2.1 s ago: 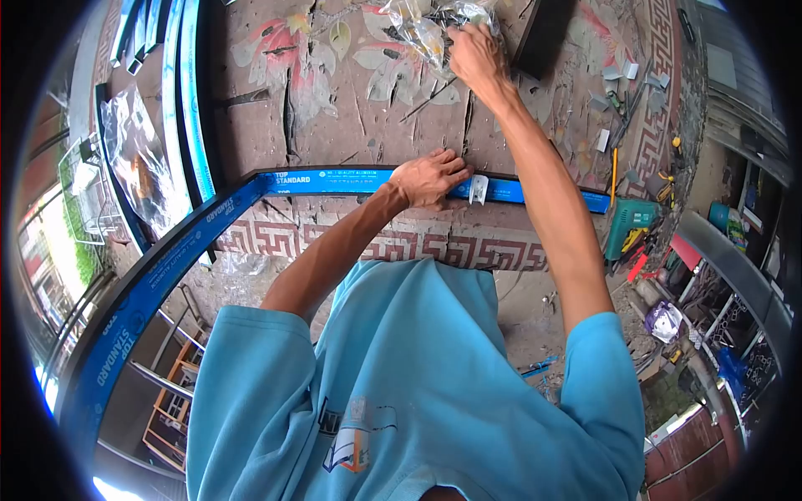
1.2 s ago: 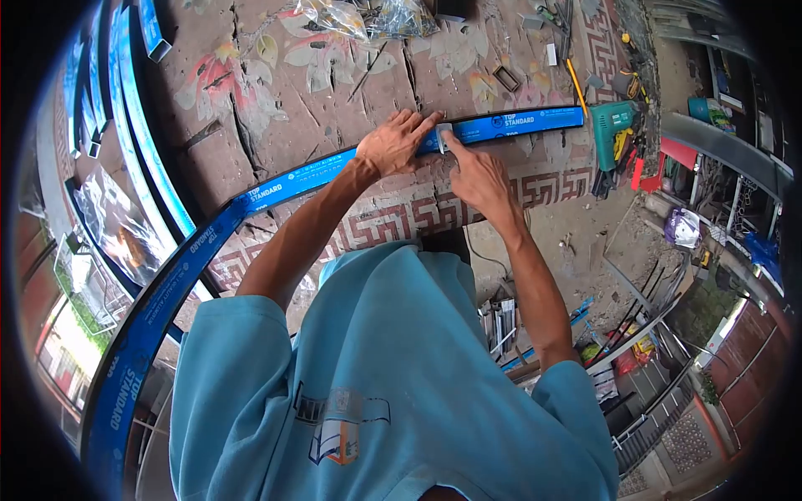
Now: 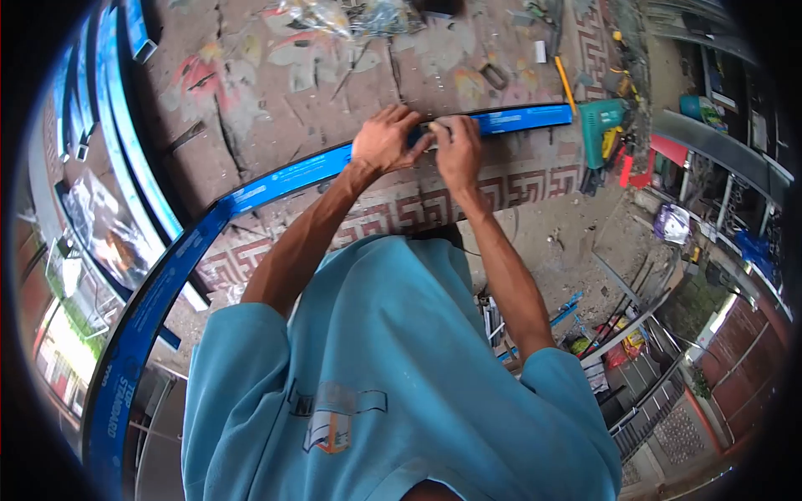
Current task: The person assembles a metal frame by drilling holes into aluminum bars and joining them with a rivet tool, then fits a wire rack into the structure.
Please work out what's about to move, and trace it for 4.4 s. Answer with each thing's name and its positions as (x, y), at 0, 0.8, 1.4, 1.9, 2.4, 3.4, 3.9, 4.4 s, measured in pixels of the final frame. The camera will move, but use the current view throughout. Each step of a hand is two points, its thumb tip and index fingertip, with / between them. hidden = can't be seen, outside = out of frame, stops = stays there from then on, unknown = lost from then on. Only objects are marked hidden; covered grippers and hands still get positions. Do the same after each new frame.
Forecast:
yellow hand rivet tool: (610, 144) (610, 144) (610, 144) (610, 144) (610, 144) (696, 183) (469, 173) (446, 172)
left hand: (426, 141)/(418, 118) (428, 152)/(425, 118) (425, 152)/(428, 123) (433, 158)/(425, 123) (430, 159)/(423, 123) (428, 140)/(422, 125) stops
right hand: (434, 126)/(440, 123) (432, 141)/(435, 132) (622, 165)/(622, 163) (648, 90)/(650, 87) (636, 66)/(636, 62) (700, 171)/(706, 172) (471, 174)/(482, 188) (457, 167)/(473, 186)

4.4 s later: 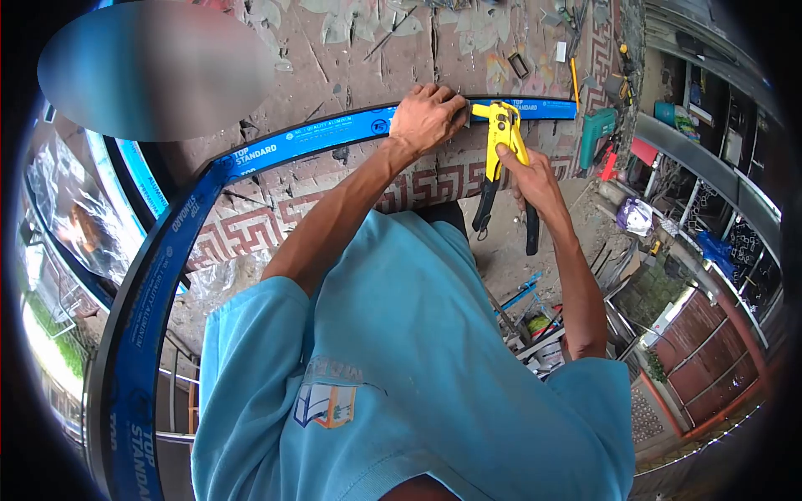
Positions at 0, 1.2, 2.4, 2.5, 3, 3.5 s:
yellow hand rivet tool: (504, 153) (495, 150) (477, 144) (473, 146) (475, 150) (465, 142)
left hand: (463, 117)/(458, 103) (492, 212)/(483, 203) (477, 207)/(477, 207) (476, 203)/(476, 204) (483, 202)/(474, 206) (476, 223)/(466, 202)
right hand: (500, 148)/(506, 167) (473, 153)/(478, 151) (467, 159)/(492, 142) (458, 161)/(481, 142) (459, 162)/(466, 156) (454, 154)/(464, 158)

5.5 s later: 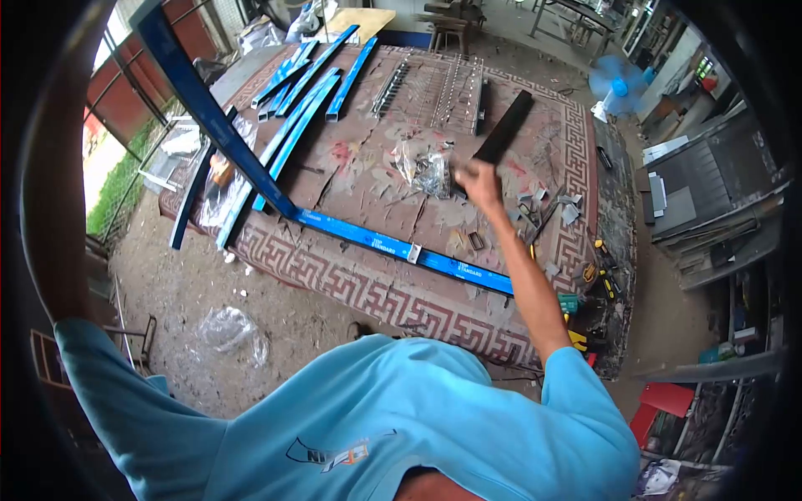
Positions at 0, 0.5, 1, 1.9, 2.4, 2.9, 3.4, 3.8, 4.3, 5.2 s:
black aluminum bar with blue film: (501, 133) (496, 130) (546, 217) (530, 168) (515, 159) (498, 153) (546, 122) (520, 158) (492, 149) (518, 161)
blue and black aluminum frame: hidden (275, 185) (294, 213) stops

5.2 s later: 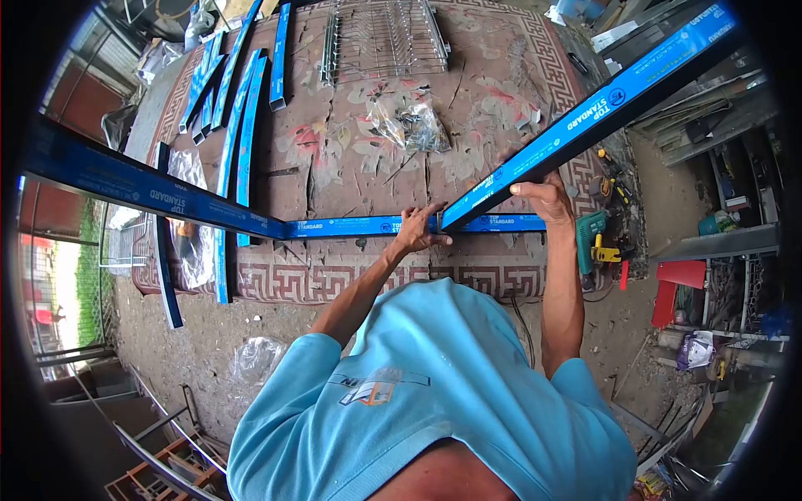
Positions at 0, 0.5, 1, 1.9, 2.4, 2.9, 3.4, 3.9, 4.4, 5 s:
black aluminum bar with blue film: (583, 125) (574, 119) (517, 99) (484, 111) (530, 127) (481, 156) (500, 160) (505, 169) (474, 36) (573, 52)
blue and black aluminum frame: (286, 230) (286, 230) (286, 230) (286, 230) (286, 230) (286, 230) (286, 230) (286, 230) (286, 230) (289, 272)
left hand: (451, 244)/(443, 205) (450, 241)/(441, 206) (447, 241)/(440, 207) (442, 242)/(438, 208) (449, 242)/(439, 210) (444, 244)/(438, 211) (444, 242)/(438, 211) (437, 240)/(437, 216) (437, 237)/(430, 208) unknown
right hand: (520, 188)/(523, 142) (517, 189)/(509, 139) (482, 186)/(469, 137) (475, 165)/(459, 122) (477, 203)/(465, 158) (478, 162)/(480, 104) (481, 93)/(495, 56) (475, 114)/(500, 62) (463, 141)/(476, 99) outside

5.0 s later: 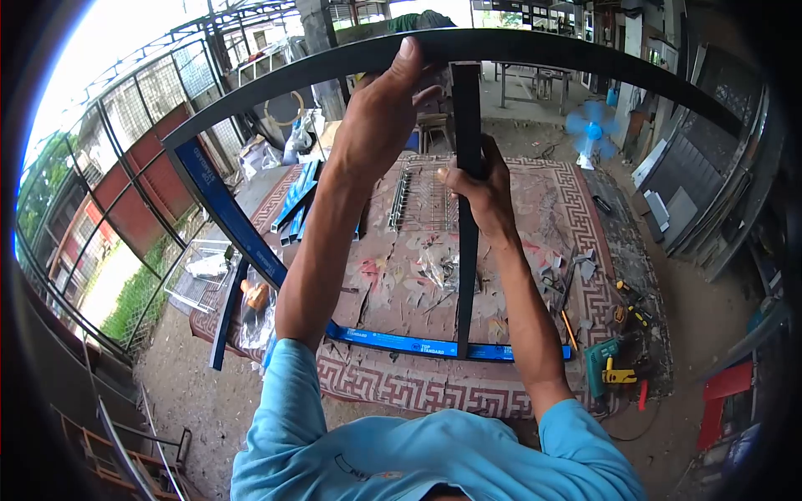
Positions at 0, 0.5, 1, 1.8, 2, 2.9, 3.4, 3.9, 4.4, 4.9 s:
black aluminum bar with blue film: (469, 200) (465, 174) (467, 180) (448, 171) (463, 171) (464, 170) (464, 170) (422, 148) (496, 223) (527, 251)
blue and black aluminum frame: (331, 331) (315, 313) (310, 304) (309, 304) (307, 301) (314, 296) (318, 294) (295, 280) (277, 296) (277, 346)
left hand: (400, 39)/(443, 37) (396, 34)/(435, 37) (393, 41)/(403, 24) (410, 44)/(438, 50) (431, 30)/(452, 64) unknown
right hand: (440, 171)/(455, 148) (443, 168)/(456, 145) (443, 188)/(456, 153) (423, 142)/(436, 90) (444, 154)/(445, 106) unknown

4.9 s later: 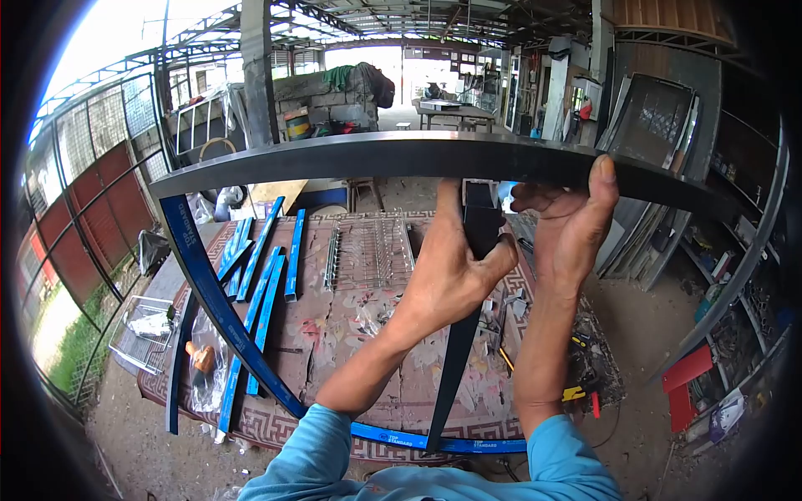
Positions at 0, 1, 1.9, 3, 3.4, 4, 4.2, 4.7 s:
black aluminum bar with blue film: (464, 319) (412, 310) (380, 298) hidden (400, 351) (414, 313) (439, 327) (447, 318)
blue and black aluminum frame: (305, 415) (325, 372) (222, 363) hidden (303, 409) (282, 388) (278, 386) (285, 384)
left hand: (510, 236)/(483, 175) (435, 216)/(420, 189) (435, 233)/(401, 179) unknown
right hand: (606, 160)/(551, 153) (546, 141)/(508, 123) (494, 213)/(464, 206) unknown

